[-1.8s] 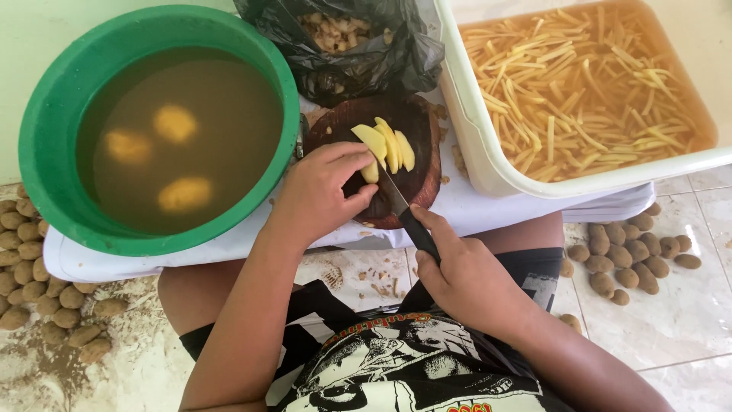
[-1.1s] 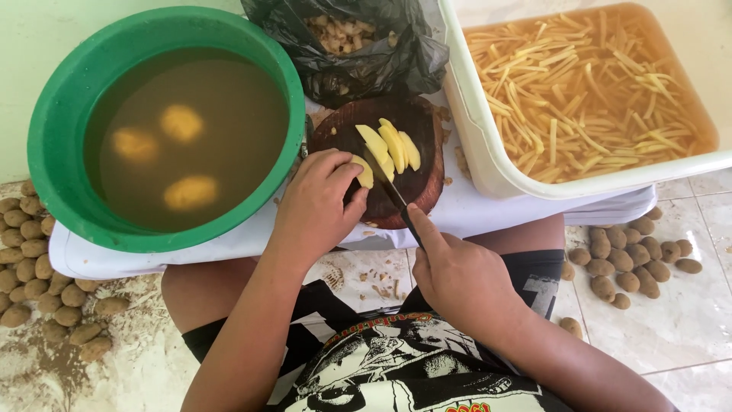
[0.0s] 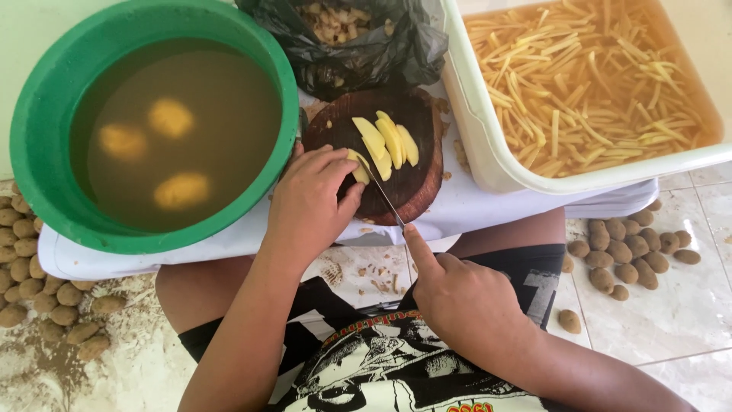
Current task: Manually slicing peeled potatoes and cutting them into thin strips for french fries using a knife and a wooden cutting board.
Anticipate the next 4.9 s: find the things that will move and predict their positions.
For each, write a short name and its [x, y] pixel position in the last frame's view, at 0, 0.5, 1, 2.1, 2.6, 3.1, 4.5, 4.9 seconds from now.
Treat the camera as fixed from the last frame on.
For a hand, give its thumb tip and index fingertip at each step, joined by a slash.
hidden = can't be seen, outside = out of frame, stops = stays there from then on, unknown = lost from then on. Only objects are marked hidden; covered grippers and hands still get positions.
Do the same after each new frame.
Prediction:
black-handled kitchen knife: [400, 221] [389, 197] [382, 196] [388, 205] [383, 199] [391, 214] [393, 220] [399, 229]
right hand: [432, 278]/[414, 228] [413, 247]/[396, 202] [407, 246]/[390, 206] [410, 256]/[398, 209] [410, 251]/[393, 203] [415, 265]/[405, 217] [427, 278]/[406, 227] [436, 293]/[423, 243]

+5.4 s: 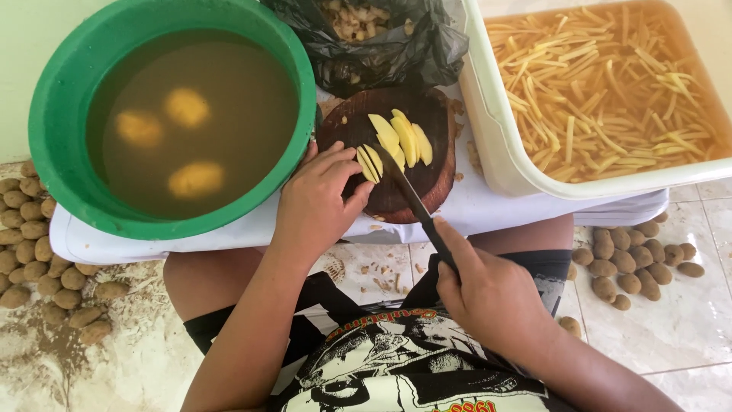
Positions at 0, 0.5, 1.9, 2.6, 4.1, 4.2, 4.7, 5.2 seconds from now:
black-handled kitchen knife: [421, 213] [414, 211] [609, 149] [636, 139] [418, 198] [417, 199] [414, 202] [407, 203]
small potato slice: [369, 164] [368, 162] [582, 95] hidden hidden hidden hidden hidden
broad potato slice: [384, 133] [384, 133] [384, 133] [384, 133] [377, 173] [378, 170] [377, 164] [376, 165]
left hand: [367, 186]/[359, 175] [375, 178]/[362, 169] [367, 185]/[367, 171] [370, 184]/[370, 167] [354, 178]/[369, 178] [360, 177]/[371, 174] [377, 187]/[370, 176] [377, 187]/[369, 175]
right hand: [445, 269]/[443, 220] [439, 249]/[428, 212] [627, 211]/[620, 168] [655, 201]/[659, 163] [442, 241]/[440, 209] [440, 243]/[438, 211] [436, 244]/[427, 208] [428, 251]/[419, 213]

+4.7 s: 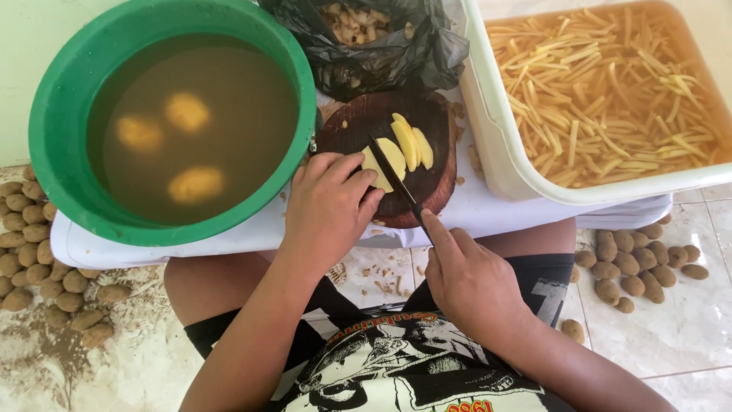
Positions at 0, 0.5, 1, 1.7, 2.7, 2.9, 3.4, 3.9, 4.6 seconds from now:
right hand: [437, 250]/[428, 214] [428, 257]/[419, 219] [433, 267]/[419, 224] [434, 256]/[426, 218] [433, 267]/[427, 228] [432, 256]/[427, 216] [426, 265]/[420, 226] [433, 266]/[425, 229] [424, 262]/[416, 225]

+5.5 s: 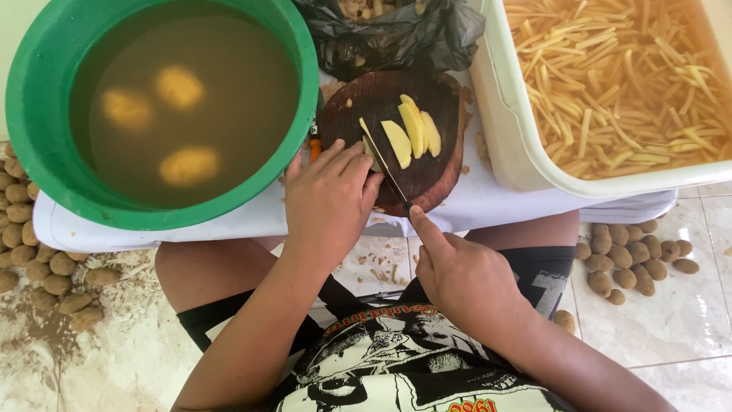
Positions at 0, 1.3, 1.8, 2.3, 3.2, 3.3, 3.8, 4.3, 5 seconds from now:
black-handled kitchen knife: [406, 201] [404, 200] [412, 208] [421, 196] [471, 177] [535, 159] [652, 132] [619, 152] [427, 195]
broad potato slice: [372, 149] [369, 143] [372, 148] [385, 130] [426, 99] [500, 60] hidden hidden hidden
left hand: [374, 174]/[369, 165] [373, 173]/[367, 158] [374, 173]/[365, 174] [377, 170]/[367, 163] [373, 185]/[389, 164] [370, 182]/[384, 167] [378, 186]/[388, 172] [366, 161]/[378, 137] [361, 168]/[369, 152]
right hand: [428, 252]/[419, 212] [423, 251]/[417, 209] [434, 261]/[431, 214] [446, 245]/[436, 204] [503, 240]/[493, 182] [553, 237]/[553, 175] [666, 200]/[680, 156] [627, 218]/[646, 179] [463, 234]/[451, 206]

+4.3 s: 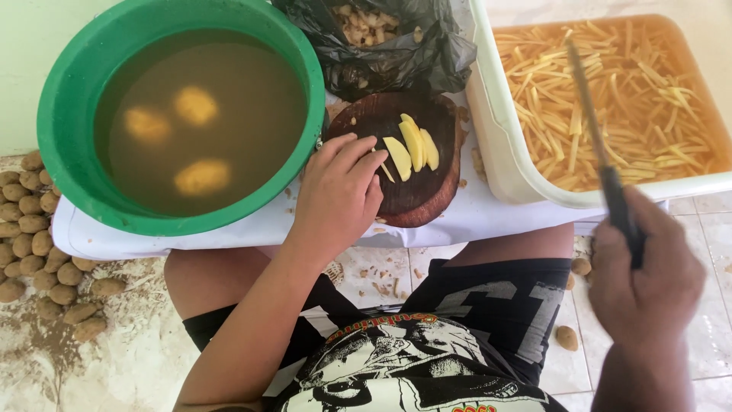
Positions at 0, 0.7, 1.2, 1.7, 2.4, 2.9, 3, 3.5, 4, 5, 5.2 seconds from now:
black-handled kitchen knife: [605, 166] [428, 205] [464, 195] [675, 153] [587, 178] [425, 199] [422, 201] [423, 208] stops
half-moon potato slice: [399, 157] [399, 157] [399, 157] [403, 163] [402, 175] [393, 169] stops
thin potato strip: [384, 167] [384, 162] [415, 138] hidden hidden hidden hidden hidden hidden hidden hidden
left hand: [371, 173]/[382, 152] [367, 180]/[374, 166] [374, 186]/[388, 155] [389, 159]/[404, 145] [380, 167]/[379, 179] [390, 184]/[382, 175] [388, 184]/[386, 171] [397, 192]/[388, 172] stops
right hand: [615, 227]/[631, 191] [462, 242]/[451, 216] [507, 245]/[490, 209] [679, 222]/[689, 184] [594, 247]/[570, 250] [444, 248]/[444, 211] [439, 250]/[440, 214] [444, 255]/[439, 224] [441, 269]/[441, 226] [445, 262]/[439, 225] [445, 259]/[436, 223]

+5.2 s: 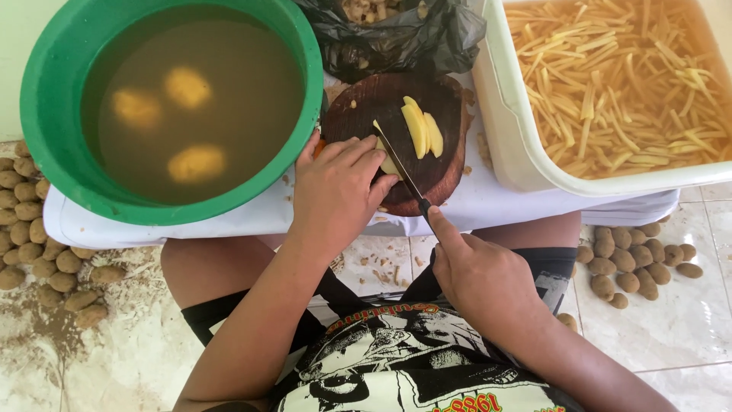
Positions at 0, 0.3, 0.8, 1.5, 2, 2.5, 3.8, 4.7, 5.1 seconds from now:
black-handled kitchen knife: [420, 199] [430, 209] [425, 202] [412, 168] [410, 162] [405, 168] [413, 177] [414, 188] [415, 183]
half-moon potato slice: [387, 158] [390, 160] [389, 157] [381, 134] [379, 135] [377, 134] stops
left hand: [392, 177]/[381, 158] [392, 176]/[381, 156] [392, 176]/[379, 158] [388, 153]/[381, 140] [385, 152]/[375, 142] [385, 153]/[375, 143] [388, 155]/[374, 144] [385, 152]/[373, 144] [378, 151]/[374, 149]
right hand: [444, 249]/[435, 212] [449, 263]/[448, 221] [448, 252]/[445, 215] [432, 219]/[418, 173] [430, 217]/[416, 166] [427, 220]/[412, 171] [428, 218]/[419, 183] [429, 230]/[425, 194] [429, 226]/[414, 196]

